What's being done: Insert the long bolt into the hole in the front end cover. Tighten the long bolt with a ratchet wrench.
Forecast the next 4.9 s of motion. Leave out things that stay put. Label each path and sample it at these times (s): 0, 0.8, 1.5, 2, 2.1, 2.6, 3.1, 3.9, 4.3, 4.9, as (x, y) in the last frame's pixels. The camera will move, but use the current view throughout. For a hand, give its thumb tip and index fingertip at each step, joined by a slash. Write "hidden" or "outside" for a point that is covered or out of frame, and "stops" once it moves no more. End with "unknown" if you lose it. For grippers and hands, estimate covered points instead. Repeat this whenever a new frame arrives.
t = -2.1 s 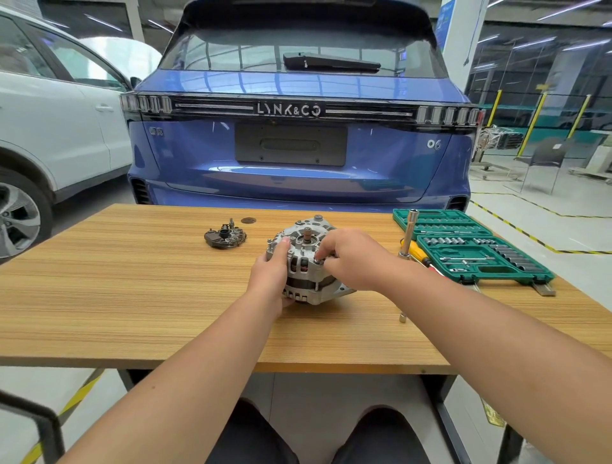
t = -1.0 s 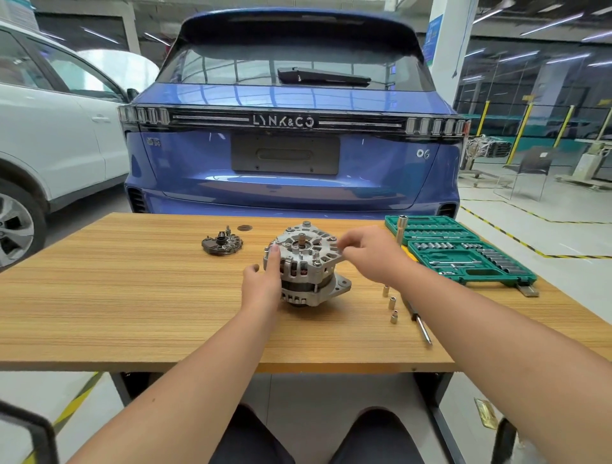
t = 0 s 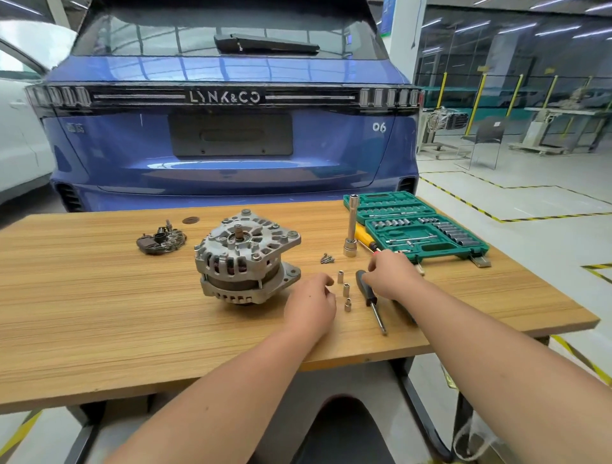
black-handled socket driver: (369, 297) (369, 268) (348, 246) (344, 246) (345, 246) (349, 250) (341, 252) (324, 265) stops
green and gray ratchet wrench: hidden (398, 297) hidden hidden hidden hidden (386, 281) (365, 236) (371, 244) (366, 243)
left hand: (329, 287)/(331, 277) (338, 284)/(340, 277) (347, 290)/(347, 293) (347, 289)/(346, 293) (347, 289)/(345, 293) (349, 279)/(347, 289) (343, 282)/(338, 294) (330, 294)/(320, 305) (328, 294)/(319, 306) (328, 295)/(317, 309)
right hand: (368, 277)/(370, 276) (362, 241)/(365, 249) (339, 232)/(352, 224) (334, 234)/(342, 216) (334, 234)/(340, 214) (338, 237)/(347, 219) (390, 284)/(387, 280) (339, 230)/(321, 211) (344, 240)/(322, 224) (340, 246)/(322, 225)

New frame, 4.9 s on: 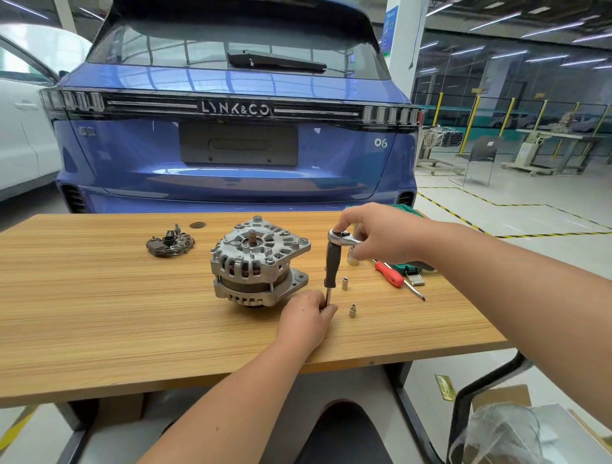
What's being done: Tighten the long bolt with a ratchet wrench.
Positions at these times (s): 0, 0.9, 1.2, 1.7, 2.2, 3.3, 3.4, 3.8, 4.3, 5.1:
black-handled socket driver: (332, 272) (330, 270) (327, 269) (332, 269) (296, 195) (278, 196) (278, 196) (279, 203) (279, 195) (282, 201)
green and gray ratchet wrench: (377, 250) (340, 235) (374, 236) (385, 232) (353, 137) (335, 143) (333, 146) (236, 152) (241, 132) (290, 162)
left hand: (334, 300)/(324, 313) (332, 299)/(323, 311) (330, 297)/(322, 309) (336, 301)/(324, 296) (276, 275)/(271, 236) (292, 244)/(274, 248) (293, 240)/(285, 241) (292, 229)/(286, 246) (292, 236)/(289, 253) (290, 236)/(287, 254)
right hand: (350, 252)/(333, 232) (332, 242)/(337, 250) (354, 235)/(338, 251) (336, 224)/(322, 232) (305, 130)/(288, 140) (281, 130)/(259, 136) (279, 130)/(260, 131) (244, 145)/(262, 144) (258, 138)/(257, 154) (273, 144)/(264, 136)

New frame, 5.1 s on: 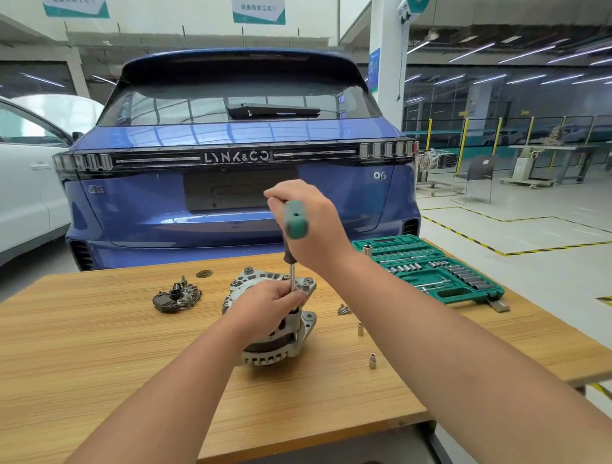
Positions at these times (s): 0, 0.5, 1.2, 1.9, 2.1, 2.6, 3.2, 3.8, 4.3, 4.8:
black-handled socket driver: (290, 256) (290, 254) (281, 248) (291, 248) (294, 246) (299, 237) (299, 235) (299, 237) (300, 239) (294, 240)
green and gray ratchet wrench: (295, 216) (226, 200) (317, 186) (268, 223) (234, 207) (256, 186) (348, 193) (259, 199) (275, 185) (298, 207)
left hand: (300, 288)/(299, 307) (302, 289)/(304, 306) (303, 289)/(306, 301) (307, 287)/(297, 294) (308, 287)/(302, 292) (312, 281)/(312, 291) stops
right hand: (278, 201)/(268, 193) (248, 195)/(275, 215) (275, 181)/(273, 184) (274, 195)/(258, 207) (260, 191)/(262, 205) (284, 186)/(274, 195) (301, 198)/(290, 183) (285, 188)/(292, 182) (303, 186)/(281, 191) (293, 206)/(275, 189)

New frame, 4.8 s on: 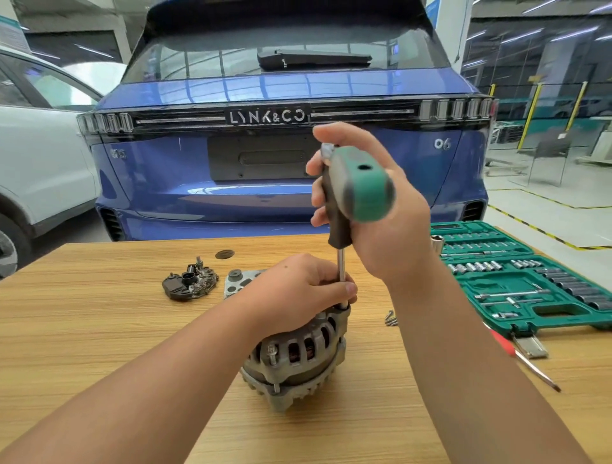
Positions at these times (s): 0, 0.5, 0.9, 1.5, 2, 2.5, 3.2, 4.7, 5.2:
black-handled socket driver: (339, 230) (349, 233) (347, 227) (337, 226) (355, 229) (352, 227) (341, 233) (352, 231) (356, 229)
green and gray ratchet wrench: (351, 172) (281, 140) (299, 133) (371, 168) (286, 140) (389, 136) (350, 181) (282, 141) (293, 133)
right hand: (342, 169)/(312, 136) (324, 146)/(344, 136) (360, 138)/(314, 146) (354, 151)/(315, 134) (335, 145)/(345, 135) (360, 148)/(356, 141) (345, 145)/(326, 138) (332, 142)/(351, 124) (340, 147)/(342, 142)

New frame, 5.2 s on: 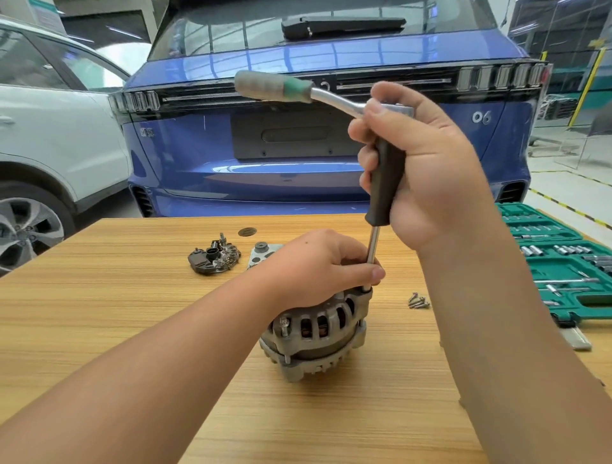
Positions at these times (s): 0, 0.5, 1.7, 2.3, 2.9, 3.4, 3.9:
black-handled socket driver: (382, 201) (380, 201) (373, 218) (378, 199) (369, 197) (373, 198) (372, 242)
green and gray ratchet wrench: (316, 94) (436, 101) (306, 106) (314, 100) (485, 101) (472, 132) (307, 109)
right hand: (368, 109)/(370, 104) (395, 109)/(402, 113) (343, 113)/(374, 97) (393, 99)/(356, 114) (370, 123)/(394, 110) (421, 92)/(359, 89) (343, 120)/(374, 104)

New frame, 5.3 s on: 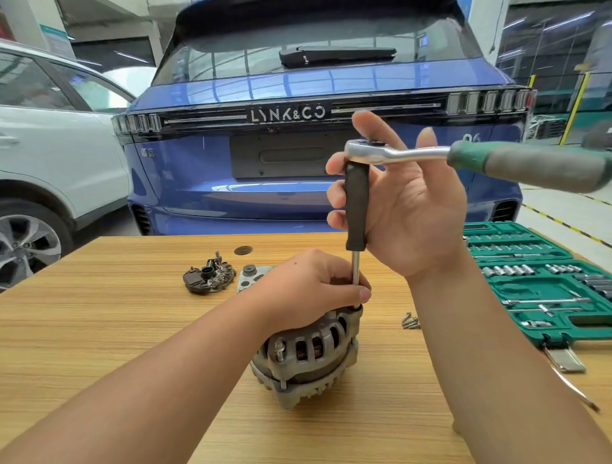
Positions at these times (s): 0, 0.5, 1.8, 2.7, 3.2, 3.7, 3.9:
green and gray ratchet wrench: (464, 156) (323, 179) (453, 147) (312, 148) (296, 139) (408, 137) (456, 152)
right hand: (405, 134)/(342, 128) (355, 145)/(344, 134) (335, 162)/(335, 147) (356, 141)/(364, 136) (359, 132)/(350, 144) (368, 145)/(379, 145) (355, 154)/(367, 142)

